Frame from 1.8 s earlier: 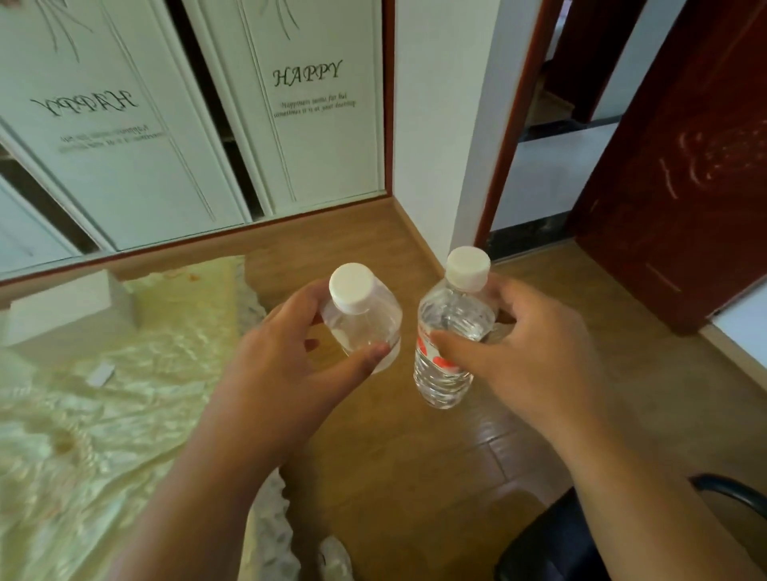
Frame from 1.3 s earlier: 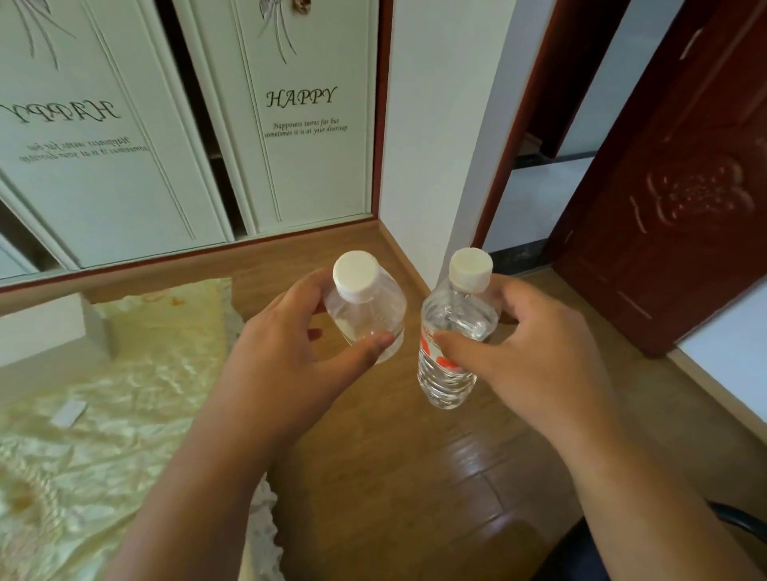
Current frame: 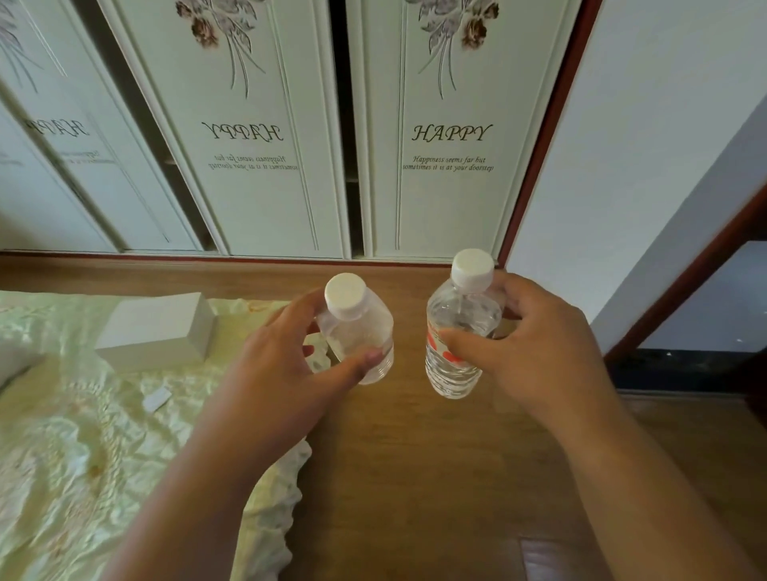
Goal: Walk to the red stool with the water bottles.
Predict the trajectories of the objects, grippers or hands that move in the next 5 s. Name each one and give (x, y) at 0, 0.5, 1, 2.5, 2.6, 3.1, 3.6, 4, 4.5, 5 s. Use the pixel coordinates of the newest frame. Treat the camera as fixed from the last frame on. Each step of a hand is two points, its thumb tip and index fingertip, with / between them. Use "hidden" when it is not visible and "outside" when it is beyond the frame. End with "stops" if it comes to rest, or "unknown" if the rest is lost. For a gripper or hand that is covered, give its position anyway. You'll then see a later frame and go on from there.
clear plastic bottle with white cap: (356, 328) (403, 254) (359, 174) (413, 99) (417, 96) (380, 78) (304, 76) (272, 64) (241, 75) (166, 74)
water bottle with red label: (461, 327) (477, 267) (410, 193) (445, 100) (448, 99) (406, 83) (327, 78) (286, 64) (252, 73) (185, 72)
left hand: (386, 359)/(344, 284) (426, 271)/(396, 227) (370, 184)/(358, 157) (423, 103)/(408, 89) (426, 100)/(413, 88) (387, 82)/(378, 70) (315, 78)/(297, 70) (285, 64)/(258, 59) (252, 74)/(227, 71) (179, 74)/(151, 68)
right hand: (438, 335)/(471, 272) (460, 270)/(485, 232) (401, 195)/(423, 172) (438, 101)/(448, 87) (441, 100)/(452, 87) (399, 85)/(410, 75) (323, 79)/(325, 69) (284, 65)/(275, 58) (253, 74)/(240, 67) (185, 75)/(175, 65)

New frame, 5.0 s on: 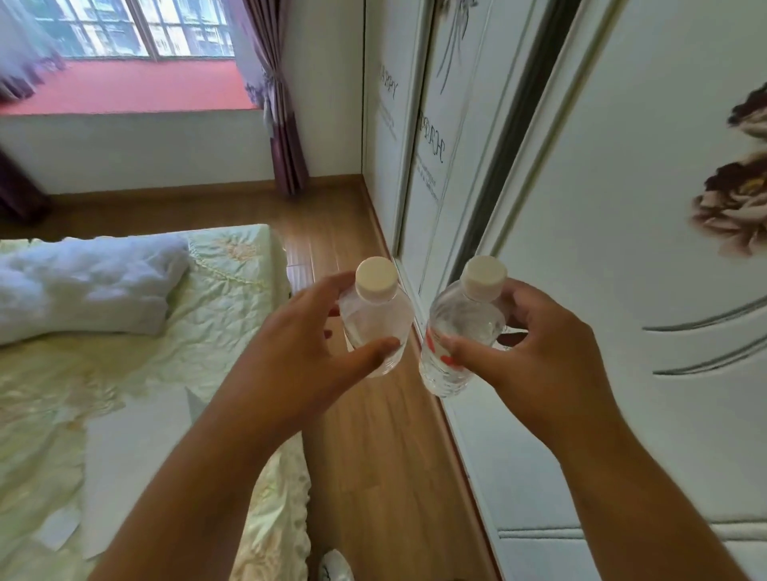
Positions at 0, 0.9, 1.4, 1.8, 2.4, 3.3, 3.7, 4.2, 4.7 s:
clear plastic bottle with white cap: (376, 316) (335, 146) (345, 105) (319, 64) (236, 58) (289, 8) (297, 5) outside outside
water bottle with red label: (463, 328) (387, 132) (391, 111) (358, 72) (269, 55) (318, 8) (325, 5) outside outside
left hand: (403, 351)/(370, 267) (354, 157)/(324, 124) (360, 114)/(339, 88) (328, 73)/(315, 51) (250, 62)/(229, 47) (301, 14)/outside (304, 8)/(294, 0) outside outside
right hand: (439, 345)/(471, 282) (377, 137)/(385, 106) (381, 116)/(397, 92) (348, 79)/(369, 57) (263, 55)/(275, 42) (312, 9)/outside (318, 4)/outside outside outside

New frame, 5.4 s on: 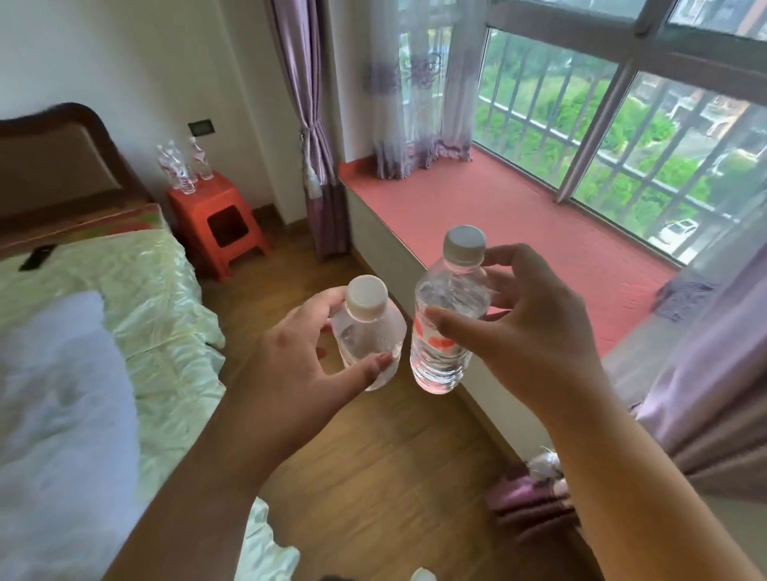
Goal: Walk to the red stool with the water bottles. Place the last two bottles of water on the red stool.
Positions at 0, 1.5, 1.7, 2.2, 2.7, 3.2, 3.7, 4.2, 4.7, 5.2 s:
clear plastic bottle with white cap: (368, 332) (201, 140) (202, 115) (195, 102) (143, 85) (135, 81) (154, 61) (155, 64) (134, 69) (154, 97)
water bottle with red label: (449, 313) (240, 129) (237, 97) (227, 88) (177, 78) (164, 71) (177, 50) (179, 55) (158, 61) (178, 84)
left hand: (393, 363)/(357, 283) (217, 146)/(186, 121) (220, 118)/(186, 101) (209, 104)/(182, 91) (155, 87)/(137, 75) (147, 83)/(128, 74) (166, 62)/(146, 54) (164, 64)/(148, 61) (142, 69)/(130, 65) (161, 95)/(150, 96)
right hand: (429, 318)/(473, 262) (228, 133)/(246, 104) (227, 104)/(238, 72) (219, 92)/(225, 65) (171, 82)/(181, 59) (157, 73)/(166, 57) (170, 50)/(176, 36) (173, 56)/(179, 44) (153, 63)/(160, 51) (173, 85)/(178, 78)

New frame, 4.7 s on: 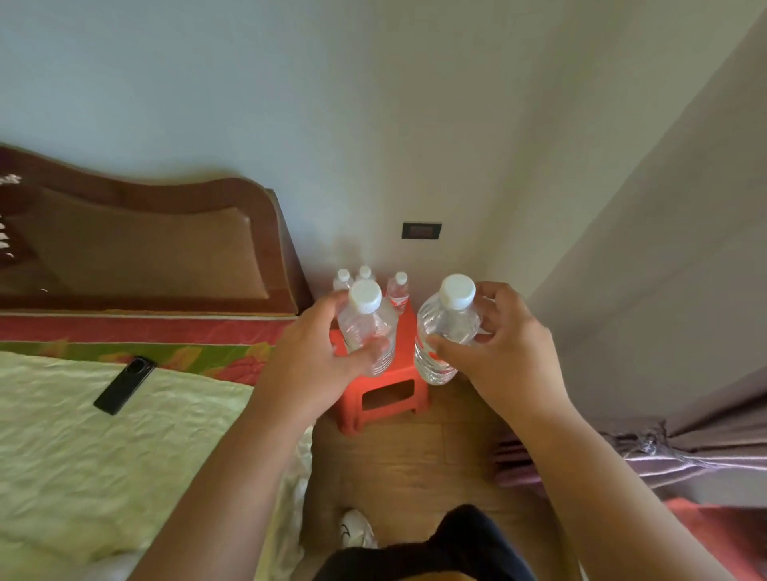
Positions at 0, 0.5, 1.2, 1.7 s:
clear plastic bottle with white cap: (368, 326) (379, 294) (388, 302) (384, 306)
water bottle with red label: (446, 331) (444, 280) (423, 298) (409, 307)
left hand: (391, 342)/(360, 295) (396, 302)/(371, 277) (397, 306)/(376, 290) (388, 312)/(374, 295)
right hand: (428, 338)/(465, 290) (434, 287)/(450, 254) (415, 309)/(425, 288) (403, 318)/(410, 298)

